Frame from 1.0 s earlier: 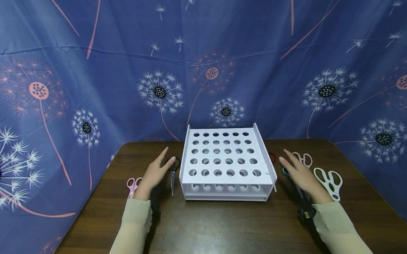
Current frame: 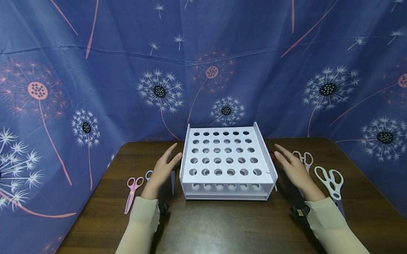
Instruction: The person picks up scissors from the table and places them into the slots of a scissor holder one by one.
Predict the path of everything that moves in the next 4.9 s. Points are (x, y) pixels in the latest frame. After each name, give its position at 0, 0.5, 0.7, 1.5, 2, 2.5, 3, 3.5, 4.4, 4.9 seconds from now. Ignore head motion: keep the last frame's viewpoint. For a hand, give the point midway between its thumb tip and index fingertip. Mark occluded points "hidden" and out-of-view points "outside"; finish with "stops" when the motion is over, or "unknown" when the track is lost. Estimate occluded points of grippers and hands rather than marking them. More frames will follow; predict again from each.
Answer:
right hand: (282, 148) (277, 147) (276, 147) (273, 148) (273, 149) (273, 149) (273, 148) (278, 149) (281, 153) (286, 156)

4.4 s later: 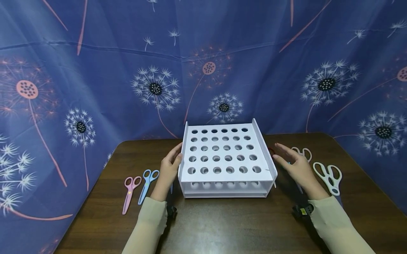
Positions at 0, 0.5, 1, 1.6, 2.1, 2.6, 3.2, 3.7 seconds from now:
right hand: (280, 150) (285, 152) (292, 155) (308, 160) (320, 159) (327, 159) (334, 161) (338, 166)

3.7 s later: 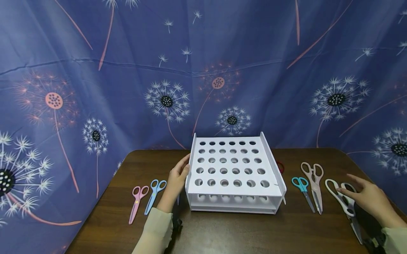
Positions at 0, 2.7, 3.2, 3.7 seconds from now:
right hand: (351, 182) (366, 188) (370, 182) (377, 178)

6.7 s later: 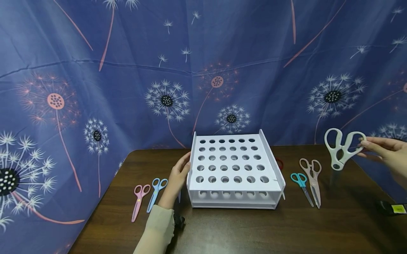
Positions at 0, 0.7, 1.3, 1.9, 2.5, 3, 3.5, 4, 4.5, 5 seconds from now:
large white kitchen scissors: hidden (332, 150) (325, 146) (316, 137) (307, 132) (300, 127) (293, 124) (290, 122) (284, 122) (274, 121)

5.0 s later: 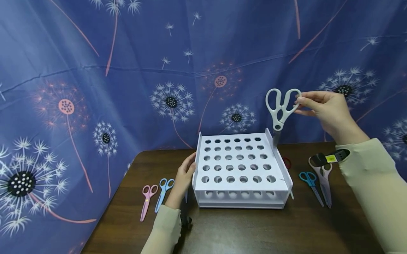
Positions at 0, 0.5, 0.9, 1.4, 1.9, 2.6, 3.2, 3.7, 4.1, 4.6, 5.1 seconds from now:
large white kitchen scissors: (279, 119) (265, 121) (255, 121) (245, 121) (239, 120) (229, 120) (221, 119) (217, 117) (216, 118) (215, 122) (216, 125)
right hand: (302, 98) (286, 100) (274, 100) (263, 100) (256, 100) (245, 100) (236, 99) (232, 98) (229, 99) (229, 103) (229, 107)

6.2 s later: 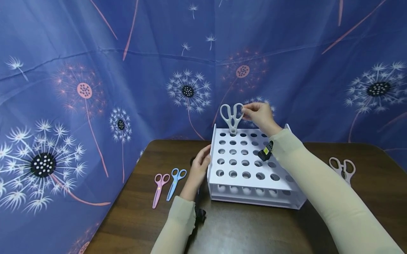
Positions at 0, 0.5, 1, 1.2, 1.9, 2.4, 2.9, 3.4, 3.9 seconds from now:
right hand: (246, 108) (246, 111) (246, 113) (246, 114) (247, 115) (247, 114) (249, 114) (260, 110) (284, 103)

